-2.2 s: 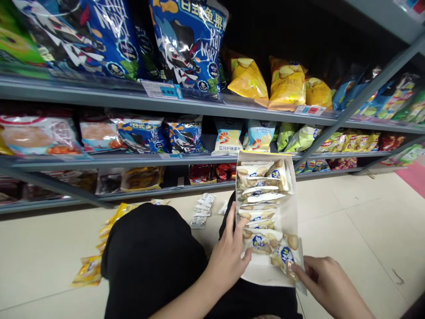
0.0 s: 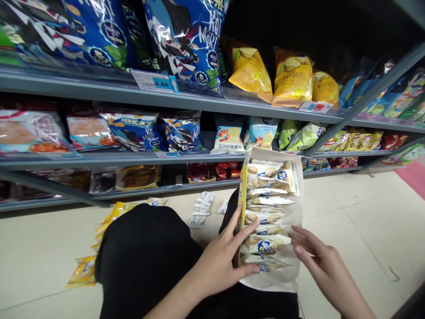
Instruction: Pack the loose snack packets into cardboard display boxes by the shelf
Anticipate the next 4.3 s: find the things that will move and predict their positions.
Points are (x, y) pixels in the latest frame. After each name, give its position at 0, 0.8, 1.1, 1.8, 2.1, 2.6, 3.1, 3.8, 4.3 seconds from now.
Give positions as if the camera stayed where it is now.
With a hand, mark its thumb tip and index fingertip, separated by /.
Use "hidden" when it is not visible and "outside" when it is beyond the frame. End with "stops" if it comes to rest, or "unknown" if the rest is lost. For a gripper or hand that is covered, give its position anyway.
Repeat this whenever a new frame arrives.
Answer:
white and yellow cardboard display box: (271, 219) (268, 223) (267, 226) (272, 235) (272, 239) (273, 241) (271, 238) stops
cream snack packet with blue logo: (266, 266) (262, 272) (265, 277) hidden hidden hidden hidden hidden hidden
left hand: (256, 264)/(258, 222) (236, 239)/(231, 211) (232, 246)/(228, 214) (238, 261)/(233, 220) (236, 263)/(234, 219) (234, 263)/(233, 221) (232, 259)/(231, 219) stops
right hand: (291, 250)/(286, 233) (290, 215)/(270, 203) (283, 233)/(269, 221) (288, 213)/(288, 217) (262, 213)/(258, 214) (262, 182)/(260, 187) (248, 176)/(248, 185) (248, 197)/(246, 177) (294, 193)/(300, 196)

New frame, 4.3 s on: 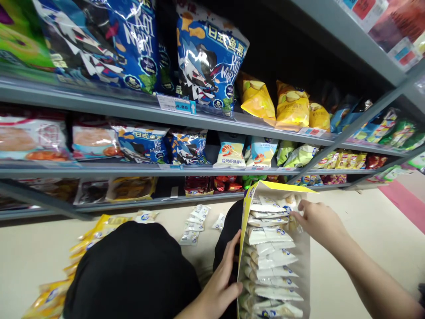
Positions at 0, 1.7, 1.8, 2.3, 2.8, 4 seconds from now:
white and yellow cardboard display box: (275, 255) (252, 224) (252, 223) (252, 225) (253, 228) (261, 238)
cream snack packet with blue logo: hidden (256, 274) (255, 272) (259, 277) (260, 280) (261, 300)
left hand: (239, 281)/(236, 236) (221, 244)/(221, 221) (221, 244)/(221, 221) (223, 251)/(218, 216) (224, 247)/(218, 217) (229, 259)/(228, 220)
right hand: (295, 210)/(301, 213) (260, 163)/(245, 174) (259, 162)/(245, 174) (252, 157)/(236, 171) (247, 159)/(234, 178) (247, 205)/(244, 204)

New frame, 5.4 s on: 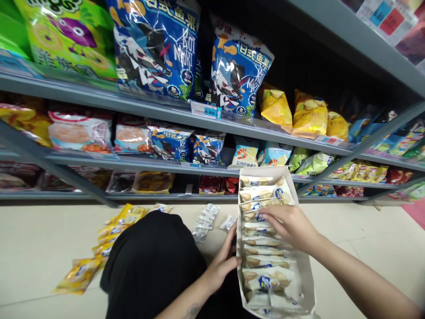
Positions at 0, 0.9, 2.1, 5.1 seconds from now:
white and yellow cardboard display box: (272, 243) (267, 234) (270, 236) hidden
cream snack packet with blue logo: (271, 302) (274, 290) (271, 291) hidden
right hand: (267, 217)/(259, 216) (305, 272)/(270, 238) (277, 199)/(277, 177) (230, 229)/(232, 216)

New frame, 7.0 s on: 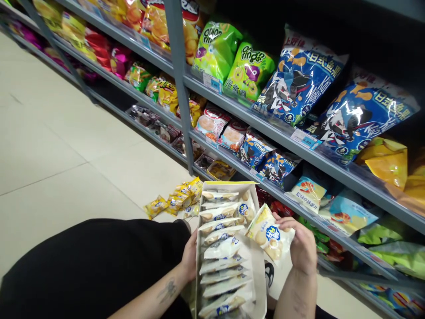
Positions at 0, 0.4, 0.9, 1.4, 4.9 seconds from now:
white and yellow cardboard display box: (230, 252) (234, 255) (236, 254) (238, 254) (215, 222)
cream snack packet with blue logo: (270, 234) (258, 226) (252, 220) (253, 211) (226, 184)
left hand: (207, 231)/(218, 227) (214, 234)/(225, 230) (213, 230)/(230, 231) (213, 233)/(230, 233) (186, 213)/(191, 213)
right hand: (294, 231)/(284, 234) (261, 218)/(261, 206) (254, 210)/(258, 201) (251, 206)/(257, 192) (273, 227)/(264, 221)

